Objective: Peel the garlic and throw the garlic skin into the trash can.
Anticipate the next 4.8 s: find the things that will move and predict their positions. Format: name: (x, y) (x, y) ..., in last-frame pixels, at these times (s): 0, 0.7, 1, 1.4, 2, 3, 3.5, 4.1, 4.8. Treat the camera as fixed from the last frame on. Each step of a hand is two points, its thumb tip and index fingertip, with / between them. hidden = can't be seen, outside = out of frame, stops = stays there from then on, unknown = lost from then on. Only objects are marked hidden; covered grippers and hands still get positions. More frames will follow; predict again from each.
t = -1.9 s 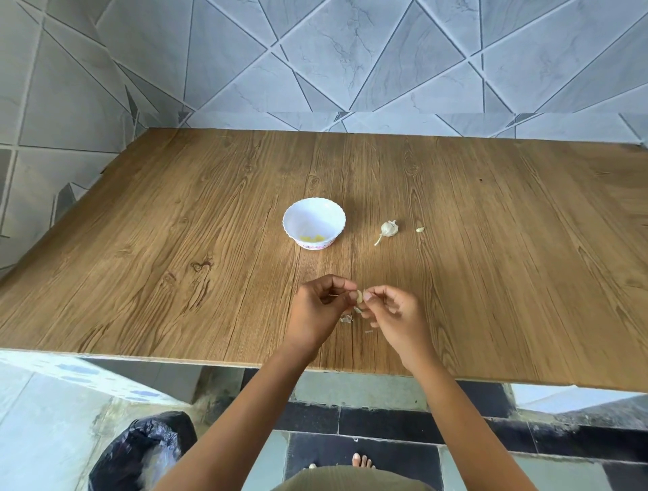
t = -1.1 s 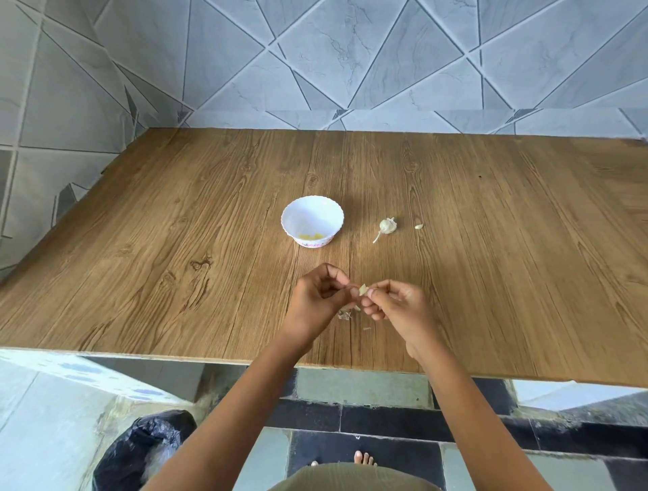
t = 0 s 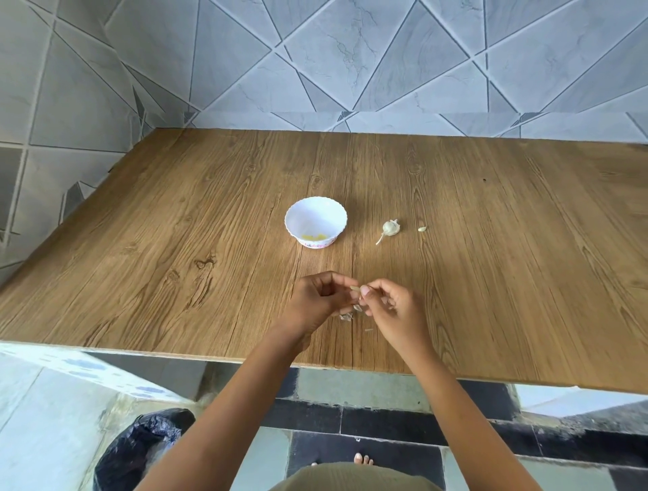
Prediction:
garlic clove: (357, 290) (352, 292) (347, 290) (348, 290) (352, 294) (358, 299) (352, 295) (298, 275) (310, 286)
left hand: (359, 295)/(359, 286) (350, 288)/(341, 279) (344, 292)/(352, 281) (347, 293)/(347, 281) (349, 294)/(345, 287) (353, 298)/(354, 291) (344, 298)/(347, 289) (297, 275)/(294, 274) (309, 285)/(312, 280)
right hand: (362, 289)/(358, 294) (365, 290)/(364, 295) (357, 296)/(365, 302) (352, 298)/(351, 284) (360, 291)/(361, 294) (363, 296)/(358, 302) (360, 295)/(356, 301) (349, 312)/(366, 292) (328, 311)/(323, 285)

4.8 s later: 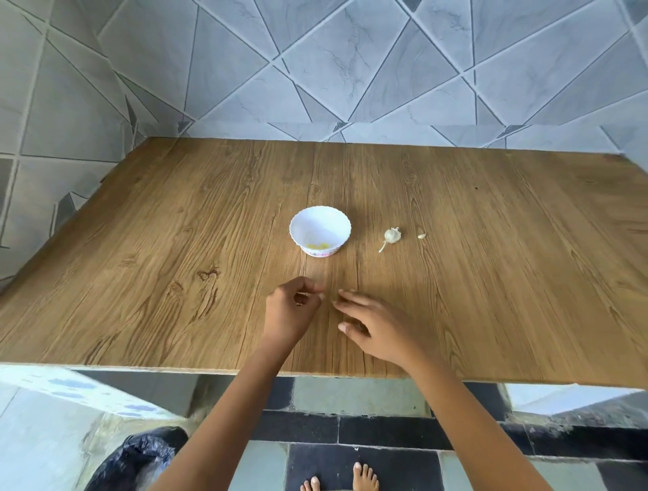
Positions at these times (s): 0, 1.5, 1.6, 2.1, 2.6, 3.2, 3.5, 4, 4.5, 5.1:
garlic clove: (320, 295) (301, 285) stops
bunch of papery garlic skins: hidden hidden (322, 302) (324, 301) (308, 298) (309, 299) (331, 297) (317, 308) (309, 318) (324, 317)
left hand: (318, 294)/(321, 289) (317, 284)/(337, 276) (318, 285)/(335, 280) (318, 281)/(341, 273) (299, 279)/(322, 270) (300, 280)/(323, 271) (321, 278)/(345, 270) (308, 286)/(331, 278) (300, 296)/(324, 288) (319, 294)/(336, 291)
right hand: (337, 319)/(331, 293) (321, 291)/(309, 286) (328, 285)/(314, 278) (357, 324)/(378, 288) (347, 306)/(362, 275) (351, 338)/(342, 321) (377, 335)/(375, 304) (364, 364)/(349, 341) (357, 334)/(345, 331) (336, 306)/(319, 303)

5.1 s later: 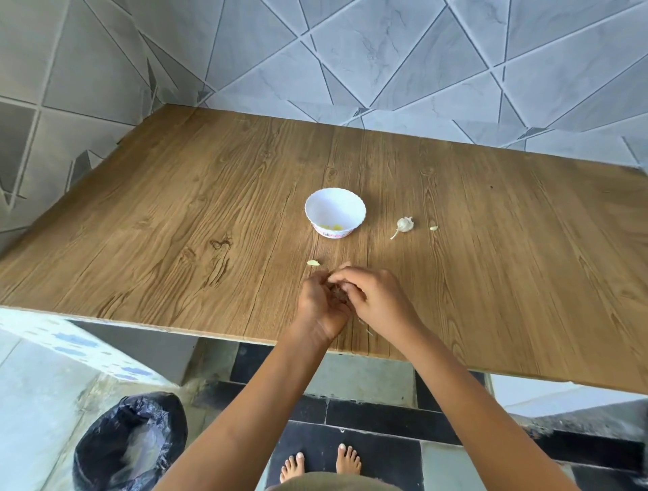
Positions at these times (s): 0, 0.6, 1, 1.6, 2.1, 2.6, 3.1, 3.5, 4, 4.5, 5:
bunch of papery garlic skins: (335, 294) (346, 295) (344, 291) (316, 291) (342, 306) (342, 299) (340, 293) (333, 303) (110, 437) outside hidden
left hand: (330, 273)/(349, 270) (338, 272)/(363, 269) (339, 269)/(363, 265) (309, 271)/(332, 263) (334, 284)/(358, 280) (334, 278)/(359, 273) (333, 272)/(358, 267) (328, 281)/(347, 271) (100, 409)/(108, 390) outside (104, 458)/(99, 454)
right hand: (347, 285)/(331, 280) (401, 317)/(402, 302) (354, 348)/(385, 327) (375, 368)/(361, 344) (367, 299)/(365, 291) (354, 294)/(333, 285) (353, 282)/(347, 271) (373, 289)/(369, 268) (154, 387)/(148, 360) (9, 433)/(8, 416) (116, 429)/(115, 422)

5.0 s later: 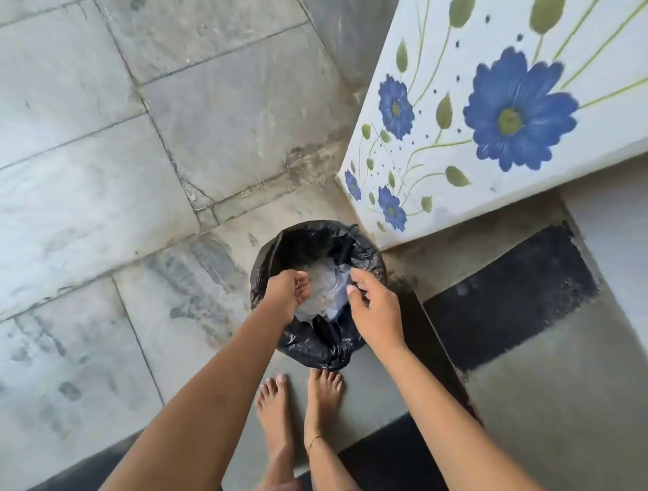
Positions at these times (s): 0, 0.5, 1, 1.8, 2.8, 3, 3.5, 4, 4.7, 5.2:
left hand: (302, 283)/(306, 280) (303, 287)/(315, 287) (303, 271)/(311, 265) outside/(538, 387) unknown
right hand: (352, 286)/(350, 268) (308, 288)/(304, 269) (319, 287)/(322, 284) outside unknown

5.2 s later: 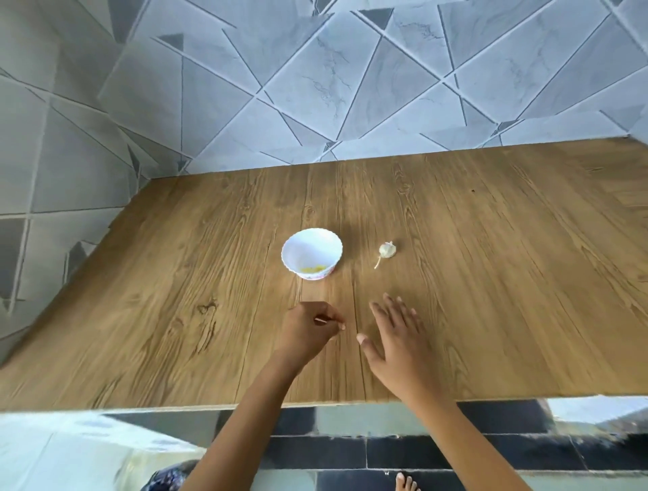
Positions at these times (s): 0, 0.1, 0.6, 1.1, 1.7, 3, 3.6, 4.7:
garlic clove: (341, 325) (335, 328) (342, 333) (342, 340) (344, 328) (349, 329) (342, 327) (335, 328)
left hand: (338, 326)/(344, 324) (334, 327)/(337, 326) (338, 330)/(343, 331) (340, 336)/(339, 329) (338, 330)/(340, 331) (343, 326)/(344, 326) (339, 329)/(339, 333) (332, 329)/(330, 334)
right hand: (360, 325)/(374, 306) (359, 332)/(374, 314) (359, 342)/(373, 311) (361, 337)/(376, 321) (346, 335)/(342, 328) (345, 332)/(342, 337) (346, 323)/(347, 330) (342, 337)/(355, 340)

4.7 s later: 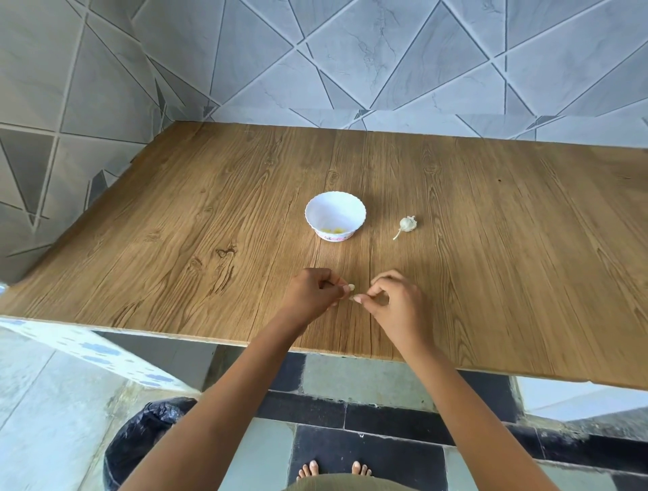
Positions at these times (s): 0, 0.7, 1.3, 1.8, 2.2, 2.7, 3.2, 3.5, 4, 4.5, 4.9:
garlic clove: (351, 288) (356, 288) (365, 284) (361, 289) (361, 285) (356, 279) (355, 285) stops
left hand: (348, 288)/(345, 292) (355, 286)/(353, 296) (345, 284)/(344, 289) (351, 281)/(360, 277) (356, 279)/(354, 281) (351, 275)/(349, 286) (352, 282)/(351, 286) (347, 282)/(351, 282) (345, 282)/(350, 283) (349, 284)/(350, 274) (349, 285)/(341, 272)
right hand: (356, 297)/(369, 301) (363, 288)/(359, 288) (366, 287)/(361, 285) (365, 287)/(357, 293) (359, 290)/(360, 285) (358, 288)/(358, 281) (360, 285)/(355, 286) (360, 279)/(362, 292) (352, 287)/(349, 284) (354, 288)/(356, 278) (358, 284)/(353, 278)

